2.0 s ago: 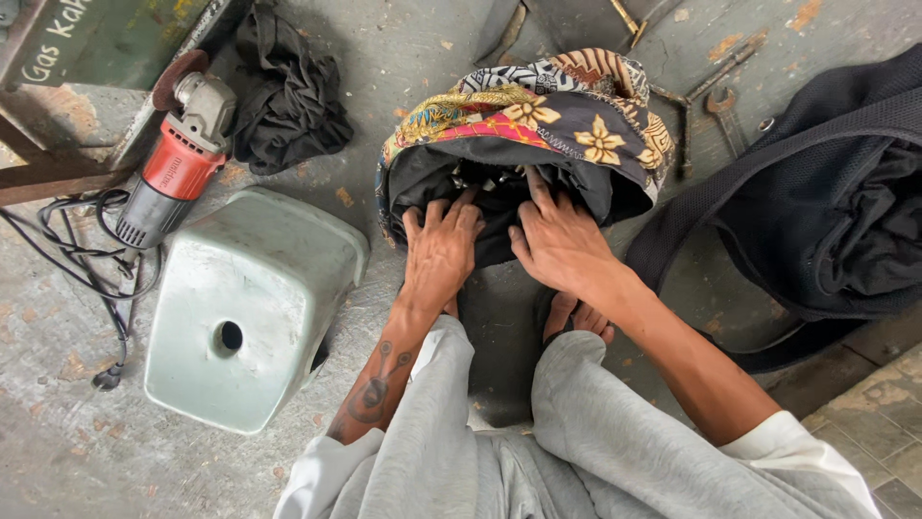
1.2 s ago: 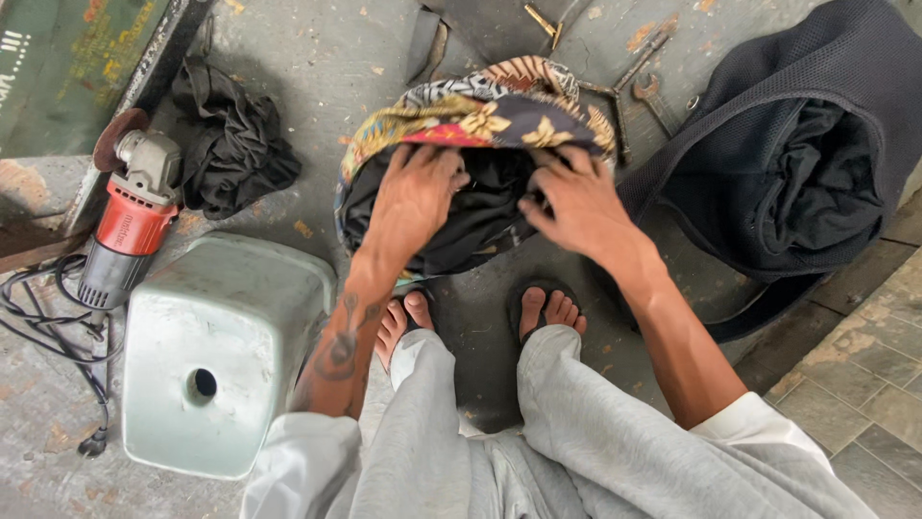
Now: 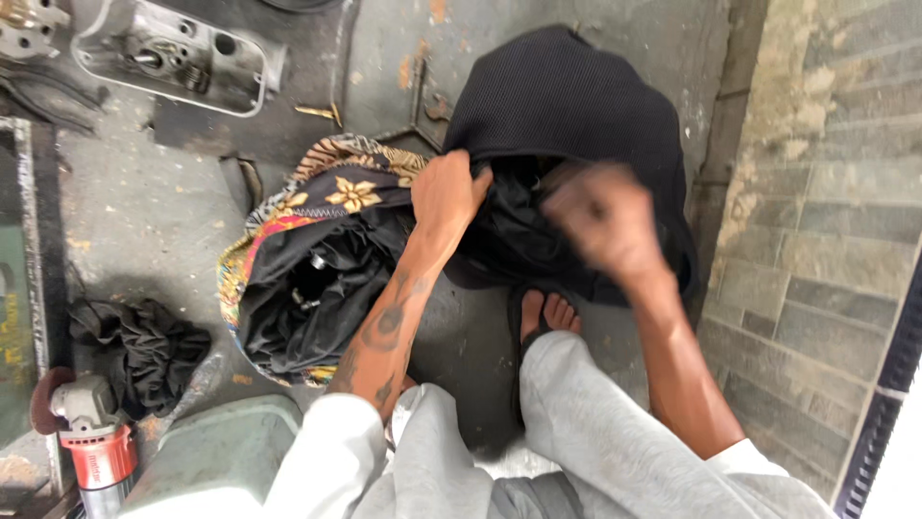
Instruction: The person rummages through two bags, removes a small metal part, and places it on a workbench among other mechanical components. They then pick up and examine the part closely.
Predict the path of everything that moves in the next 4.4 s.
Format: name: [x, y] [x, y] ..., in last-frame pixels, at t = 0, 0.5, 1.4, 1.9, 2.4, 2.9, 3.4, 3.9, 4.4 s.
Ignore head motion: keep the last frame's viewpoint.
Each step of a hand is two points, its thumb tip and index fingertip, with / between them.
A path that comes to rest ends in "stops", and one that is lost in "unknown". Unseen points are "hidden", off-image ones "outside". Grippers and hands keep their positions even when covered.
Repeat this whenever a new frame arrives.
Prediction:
black mesh shoulder bag: [569, 159] [549, 149] [555, 158] [544, 163] [540, 164] [548, 144] [557, 109] [528, 133] [541, 157]
left hand: [489, 171]/[460, 188] [459, 147]/[436, 183] [516, 198]/[480, 213] [481, 192]/[494, 187] [466, 196]/[463, 211] [445, 137]/[458, 93] [439, 102]/[436, 106] [404, 137]/[386, 141] [454, 189]/[448, 194]
right hand: [545, 212]/[557, 186] [566, 143]/[569, 144] [552, 202]/[541, 191] [549, 172]/[536, 138] [510, 186]/[515, 168] [536, 126]/[539, 115] [544, 73]/[550, 60] [498, 151]/[502, 133] [544, 153]/[548, 165]

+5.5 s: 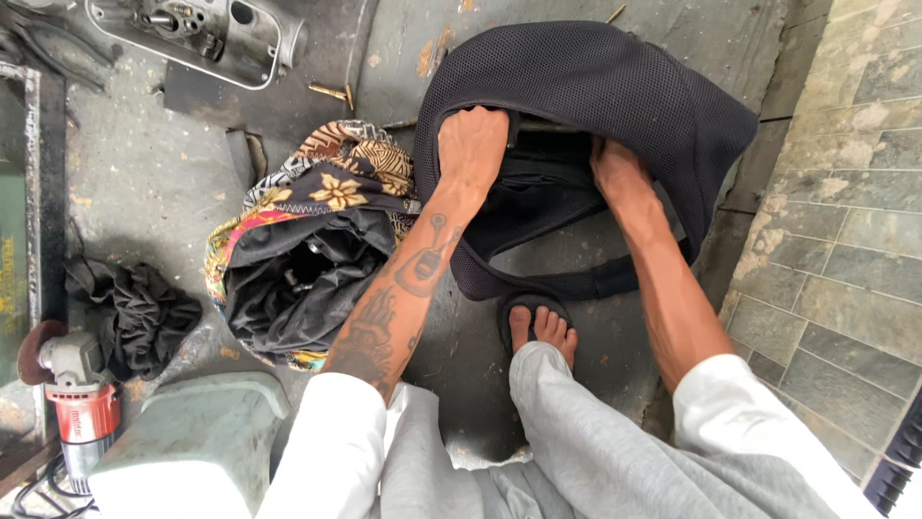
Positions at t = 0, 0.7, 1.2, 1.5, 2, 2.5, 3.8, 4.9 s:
orange lighter: hidden hidden [498, 251] [507, 242] [498, 239] [531, 240] [550, 255] [544, 260]
silver hex nut: hidden hidden [455, 233] [469, 219] [461, 223] [485, 224] [511, 231] [503, 236]
round brassy metal nut: hidden hidden [460, 211] [445, 216] [458, 221] [473, 225] [484, 259] [480, 254]
left hand: [487, 128]/[491, 143] [451, 157]/[466, 157] [425, 183]/[477, 165] [404, 191]/[462, 162] [417, 209]/[461, 164] [474, 240]/[470, 210] [470, 261]/[478, 234] [467, 258]/[470, 234]
right hand: [596, 137]/[604, 150] [539, 176]/[539, 151] [461, 249]/[465, 213] [463, 237]/[465, 208] [459, 235]/[463, 209] [486, 228]/[483, 199] [507, 245]/[494, 217] [504, 252]/[489, 223]

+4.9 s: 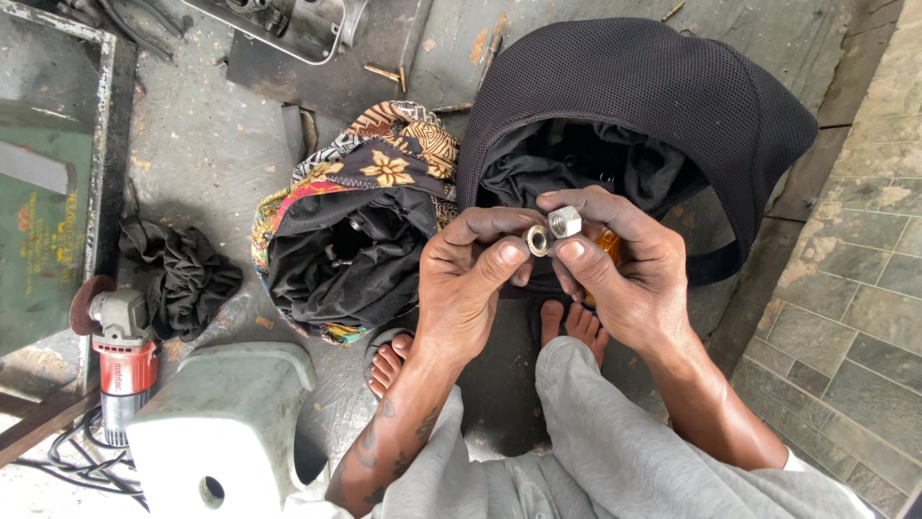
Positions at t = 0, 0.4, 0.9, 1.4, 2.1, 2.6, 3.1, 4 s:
black mesh shoulder bag: [631, 141] [631, 141] [633, 136] [664, 120] stops
orange lighter: [605, 248] [584, 227] hidden hidden hidden [516, 209] [498, 215] [490, 231]
silver hex nut: [565, 222] [558, 207] [544, 171] [522, 171] [493, 172] stops
round brassy metal nut: [537, 239] [444, 216] [427, 205] hidden hidden hidden [438, 210] [355, 264]
left hand: [525, 242]/[528, 220] [433, 213]/[449, 196] [419, 201]/[428, 208] [418, 197]/[423, 197] [420, 202]/[418, 202] [417, 200]/[418, 205] [430, 207]/[431, 213] [357, 268]/[365, 268]
right hand: [565, 237]/[550, 208] [538, 215]/[535, 203] [531, 186]/[542, 172] [460, 228]/[465, 213] [493, 187]/[493, 166] [510, 213]/[505, 175] [493, 216]/[491, 184] [355, 276]/[338, 266]

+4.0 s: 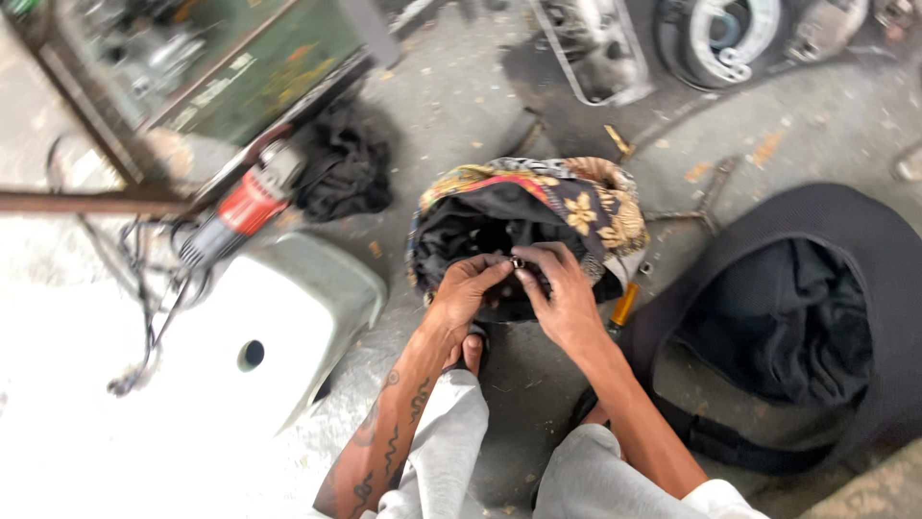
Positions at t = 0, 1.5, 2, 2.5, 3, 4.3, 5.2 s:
round brassy metal nut: [516, 262] [437, 297] [455, 290] [457, 295] [460, 294] [432, 300] [443, 295]
left hand: [508, 265]/[508, 269] [435, 287]/[437, 292] [454, 286]/[458, 294] [455, 289]/[458, 300] [455, 286]/[460, 295] [433, 289]/[437, 296] [435, 294]/[437, 307]
right hand: [518, 273]/[512, 257] [430, 303]/[425, 289] [453, 298]/[447, 284] [452, 301]/[454, 290] [456, 302]/[456, 286] [424, 311]/[418, 294] [449, 307]/[442, 290]

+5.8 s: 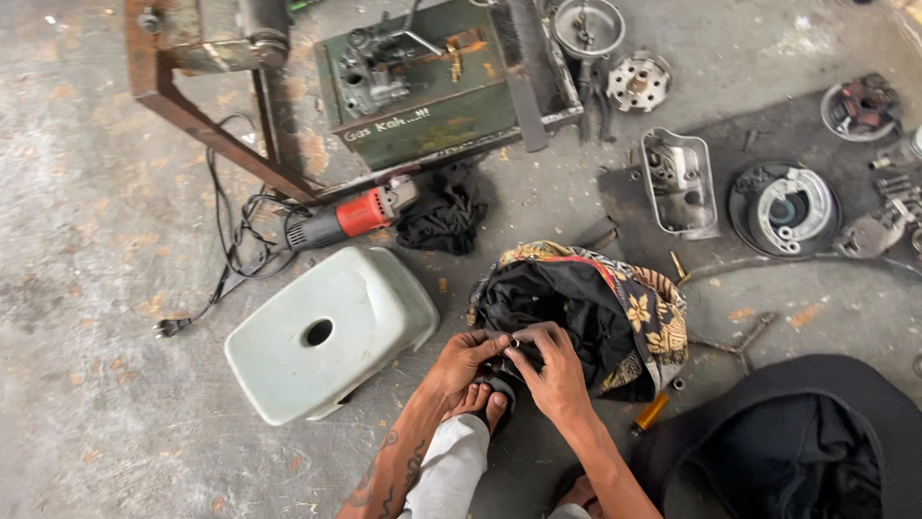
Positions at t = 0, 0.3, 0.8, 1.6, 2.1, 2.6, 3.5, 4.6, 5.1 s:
round brassy metal nut: [514, 343] [530, 346] [560, 344] [428, 330] [313, 317] [247, 402] [274, 386] [309, 386] [297, 389]
left hand: [508, 338]/[507, 346] [527, 339]/[523, 349] [554, 344]/[551, 349] [449, 281]/[445, 291] [313, 314]/[331, 327] [231, 395]/[256, 403] [277, 386]/[292, 382] [300, 379]/[314, 390] [294, 382]/[311, 391]
right hand: [509, 350]/[514, 339] [524, 350]/[535, 343] [560, 348]/[562, 335] [455, 311]/[453, 284] [308, 333]/[310, 320] [244, 409]/[238, 392] [264, 401]/[249, 383] [306, 397]/[303, 382] [291, 408]/[287, 392]

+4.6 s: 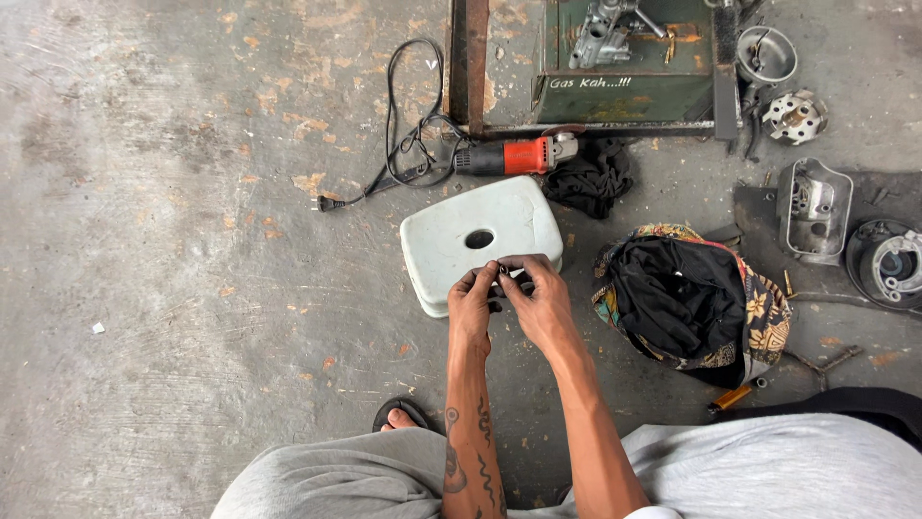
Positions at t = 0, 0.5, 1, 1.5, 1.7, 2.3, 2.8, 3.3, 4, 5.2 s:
pale green plastic stool: [480, 242] [480, 242] [480, 242] [480, 242] [480, 242] [480, 242] [464, 257] [381, 301] stops
round brassy metal nut: [503, 268] [489, 269] [491, 270] [494, 262] [497, 259] [550, 215] hidden hidden [608, 89] [614, 139]
left hand: [496, 261]/[500, 275] [484, 264]/[489, 277] [487, 269]/[488, 273] [486, 265]/[491, 269] [490, 265]/[497, 269] [547, 212]/[554, 221] [548, 186]/[536, 184] [417, 216]/[408, 224] [608, 85]/[603, 94] [614, 141]/[612, 148]
right hand: [501, 275]/[501, 264] [490, 279]/[487, 267] [494, 281]/[493, 268] [495, 273]/[492, 254] [496, 271]/[495, 254] [627, 211]/[628, 201] [525, 229]/[532, 214] [502, 229]/[492, 224] [624, 109]/[612, 102] [640, 131]/[637, 122]

